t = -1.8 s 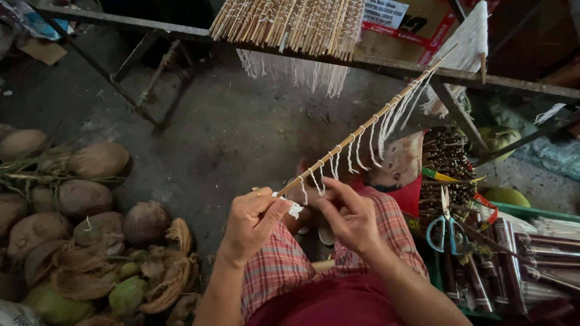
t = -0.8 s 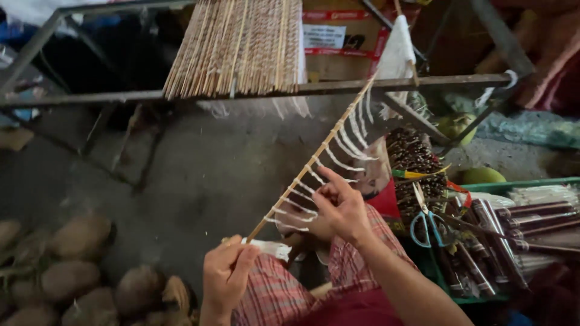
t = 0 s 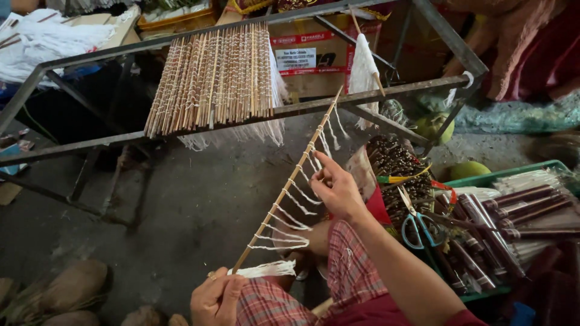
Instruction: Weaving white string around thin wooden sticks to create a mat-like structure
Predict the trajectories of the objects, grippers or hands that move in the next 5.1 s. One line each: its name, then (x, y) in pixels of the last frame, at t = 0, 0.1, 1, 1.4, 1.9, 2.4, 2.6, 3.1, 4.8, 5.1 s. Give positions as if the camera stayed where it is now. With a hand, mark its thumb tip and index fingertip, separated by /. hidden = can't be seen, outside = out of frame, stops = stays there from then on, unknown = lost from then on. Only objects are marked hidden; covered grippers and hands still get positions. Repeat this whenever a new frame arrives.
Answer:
light wooden stick with spaced white strings: (295, 171) (295, 171) (298, 175) (296, 179) (291, 186) (290, 216) (300, 217) (289, 206) (295, 200) (301, 205)
small bundle of white strings: (265, 270) (264, 268) (260, 277) (261, 274) (252, 282) (241, 288) (235, 300) (220, 255) outside outside
left hand: (239, 275)/(247, 281) (238, 275)/(246, 283) (240, 276)/(249, 286) (240, 277)/(249, 285) (231, 281)/(242, 292) (226, 281)/(212, 307) (226, 287)/(237, 277) (211, 256)/(185, 261) (229, 256)/(210, 241) (238, 256)/(234, 256)
right hand: (314, 180)/(316, 150) (316, 178)/(320, 149) (324, 166)/(317, 144) (316, 173)/(311, 153) (345, 126)/(339, 110) (379, 149)/(341, 149) (390, 151)/(365, 153) (396, 148)/(377, 144) (394, 150)/(372, 146) (386, 157)/(364, 147)

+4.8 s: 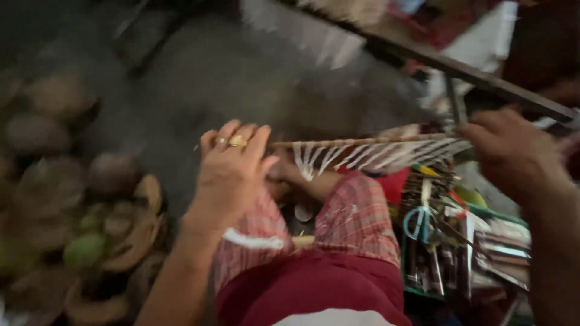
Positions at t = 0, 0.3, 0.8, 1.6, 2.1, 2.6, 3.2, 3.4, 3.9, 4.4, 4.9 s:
light wooden stick with spaced white strings: (362, 141) (374, 150) (394, 147) (397, 141) (393, 140) (392, 139) (384, 139) (385, 138) (451, 111) (556, 20) outside
left hand: (274, 159)/(267, 133) (278, 163)/(273, 161) (283, 163)/(281, 156) (281, 162)/(281, 149) (274, 157)/(272, 153) (272, 157)/(271, 151) (267, 157)/(265, 150) (268, 157)/(266, 147) (330, 156)/(338, 126) (368, 148)/(346, 116) (262, 179)/(249, 181)
right hand: (483, 149)/(462, 131) (489, 152)/(476, 128) (414, 166)/(442, 132) (432, 158)/(453, 127) (452, 147)/(473, 124) (469, 149)/(490, 123) (489, 141)/(520, 114) (486, 143)/(507, 117) (340, 159)/(333, 152) (438, 91)/(435, 112) outside

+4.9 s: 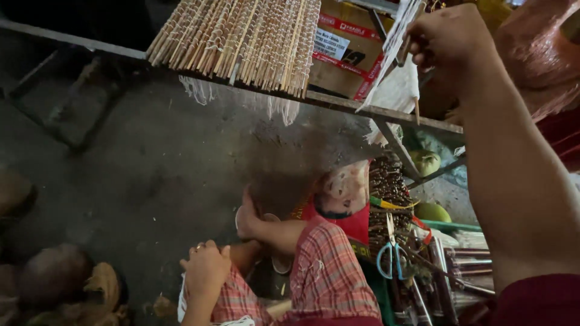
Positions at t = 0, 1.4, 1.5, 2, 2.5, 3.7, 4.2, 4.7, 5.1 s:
light wooden stick with spaced white strings: (412, 23) (311, 45) (311, 47) (308, 49) hidden hidden hidden hidden hidden
thin dark wooden stick: hidden hidden hidden hidden hidden hidden hidden (431, 294) (514, 218)
left hand: (227, 248)/(214, 252) (228, 242)/(216, 248) (228, 242)/(216, 248) (231, 242)/(217, 247) (230, 243)/(216, 252) outside outside outside outside/(246, 306)
right hand: (411, 31)/(412, 44) (314, 81)/(316, 88) (312, 79)/(315, 88) (308, 81)/(306, 86) (317, 194)/(315, 192) (378, 226)/(382, 225) unknown

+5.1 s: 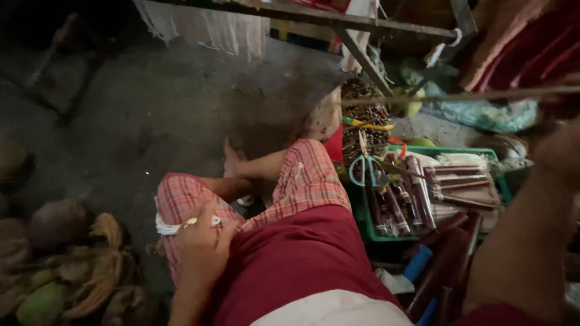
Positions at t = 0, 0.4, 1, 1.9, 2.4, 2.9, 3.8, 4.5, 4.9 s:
small bundle of white strings: (177, 226) (177, 226) (177, 226) (177, 226) (177, 226) (177, 226) (199, 213) (185, 202) (187, 201)
thin dark wooden stick: (467, 95) (397, 102) hidden hidden hidden hidden hidden hidden hidden
thin dark wooden stick: hidden hidden hidden hidden hidden (308, 180) (300, 192) (275, 211) (280, 210)
left hand: (232, 222)/(214, 199) (206, 230)/(196, 222) (210, 232)/(198, 228) (213, 216)/(201, 205) (203, 193)/(171, 176) (216, 227)/(215, 217) (198, 218)/(197, 209) (186, 211)/(176, 192) (192, 209)/(186, 188)
right hand: (560, 97)/(562, 81) (431, 87)/(424, 88) (349, 99)/(353, 98) unknown

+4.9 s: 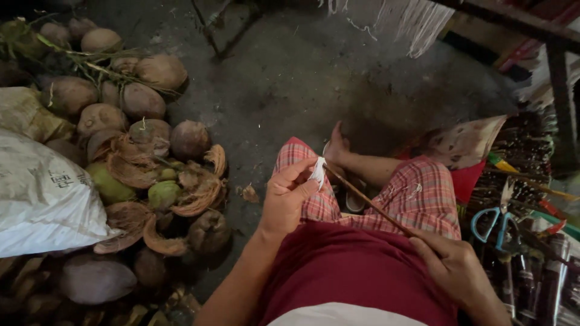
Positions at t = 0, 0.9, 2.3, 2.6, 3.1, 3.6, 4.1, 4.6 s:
small bundle of white strings: (318, 172) (374, 218) outside outside outside (456, 180) (453, 184) (447, 183)
thin dark wooden stick: (390, 219) (356, 205) outside outside outside (463, 89) (448, 89) (441, 85)
wooden stick densely loaded with white strings: (548, 77) (548, 77) outside outside (488, 84) (376, 189) (378, 187) (371, 191)
left hand: (319, 181)/(320, 159) (373, 217)/(379, 213) (368, 186)/(363, 196) (366, 189)/(362, 199) (333, 153)/(336, 147) (335, 168)/(341, 150) (331, 161)/(331, 136) (315, 155)/(321, 137)
right hand: (414, 244)/(408, 226) (375, 229)/(369, 226) outside outside outside (467, 229)/(461, 217) (466, 229)/(457, 218) (462, 225)/(453, 217)

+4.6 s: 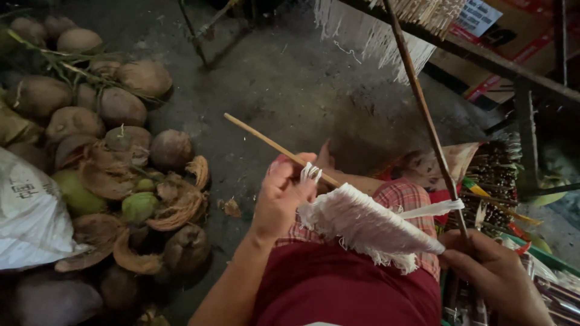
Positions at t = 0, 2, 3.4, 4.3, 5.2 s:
small bundle of white strings: (431, 210) hidden outside outside (467, 152)
thin dark wooden stick: (426, 118) hidden hidden outside (445, 84)
wooden stick densely loaded with white strings: (367, 222) hidden (542, 65) (528, 44) (562, 29)
left hand: (310, 181)/(316, 163) (268, 165)/(266, 155) (353, 189)/(347, 196) (360, 201)/(353, 205) (382, 169)/(386, 162)

